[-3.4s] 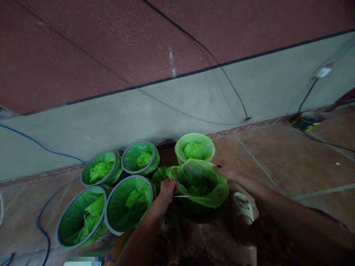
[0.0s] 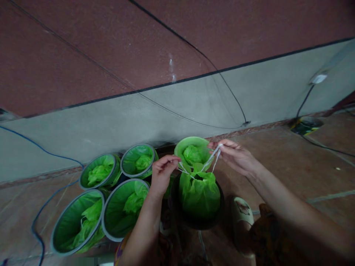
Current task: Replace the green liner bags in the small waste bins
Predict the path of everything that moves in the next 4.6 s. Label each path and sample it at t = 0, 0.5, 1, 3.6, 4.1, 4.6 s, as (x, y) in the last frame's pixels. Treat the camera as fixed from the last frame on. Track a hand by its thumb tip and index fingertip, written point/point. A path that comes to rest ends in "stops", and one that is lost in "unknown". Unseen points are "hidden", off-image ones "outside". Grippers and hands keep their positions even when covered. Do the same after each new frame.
left hand: (178, 162)/(180, 160) (188, 160)/(189, 154) (197, 167)/(202, 172) (197, 168)/(201, 170) (193, 171)/(192, 177) (213, 177)/(209, 178)
right hand: (218, 147)/(215, 148) (192, 173)/(195, 180) (211, 152)/(209, 151) (222, 152)/(221, 156) unknown

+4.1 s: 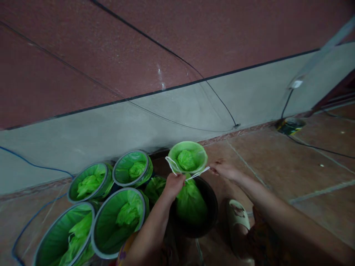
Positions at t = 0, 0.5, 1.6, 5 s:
green liner bag with white drawstrings: (191, 201) (195, 203) (195, 204) (120, 167)
left hand: (185, 177)/(184, 184) (203, 183)/(200, 184) (192, 177)/(198, 175) (169, 170)/(171, 167)

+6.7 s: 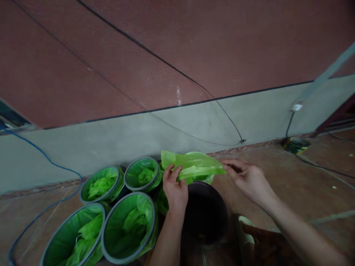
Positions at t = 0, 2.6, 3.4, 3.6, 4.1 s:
green plastic liner bag: (193, 166) (196, 185) (194, 189) (193, 185) (202, 173)
left hand: (179, 180)/(181, 168) (157, 185)/(163, 195) (179, 191)/(176, 181) (177, 186)/(174, 178) (163, 184)/(161, 178)
right hand: (226, 166)/(222, 163) (237, 224)/(233, 230) (230, 170)/(222, 173) (229, 175)/(219, 181) (241, 169)/(231, 173)

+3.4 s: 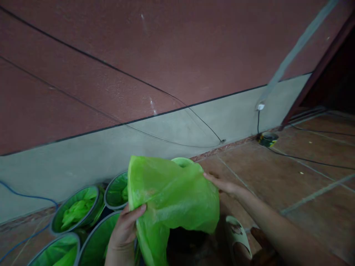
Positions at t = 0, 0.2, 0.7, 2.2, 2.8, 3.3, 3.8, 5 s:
green plastic liner bag: (169, 199) (168, 195) (175, 182) (177, 172) (181, 176) (188, 179) (188, 198) (189, 194)
left hand: (148, 207)/(150, 194) (147, 201)/(148, 192) (134, 201)/(135, 194) (134, 191)/(135, 188) (141, 197)/(143, 188) (134, 192)/(135, 191) (135, 187)/(136, 191) (140, 189)/(140, 190)
right hand: (204, 174)/(199, 178) (203, 180)/(196, 186) (211, 173)/(204, 177) (224, 171)/(218, 168) (223, 166)/(220, 166) (233, 156)/(232, 160) (223, 159)/(225, 166) (220, 185)/(214, 180)

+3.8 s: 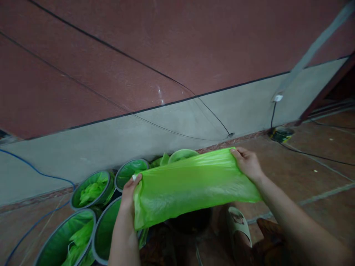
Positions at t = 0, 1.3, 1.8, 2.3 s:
green plastic liner bag: (193, 186) (194, 182) (192, 181) (179, 179)
left hand: (143, 173)/(144, 176) (147, 175)/(147, 177) (157, 188)/(157, 182) unknown
right hand: (231, 150)/(232, 158) (226, 176)/(219, 171) (222, 164)/(222, 163) (222, 171)/(220, 171)

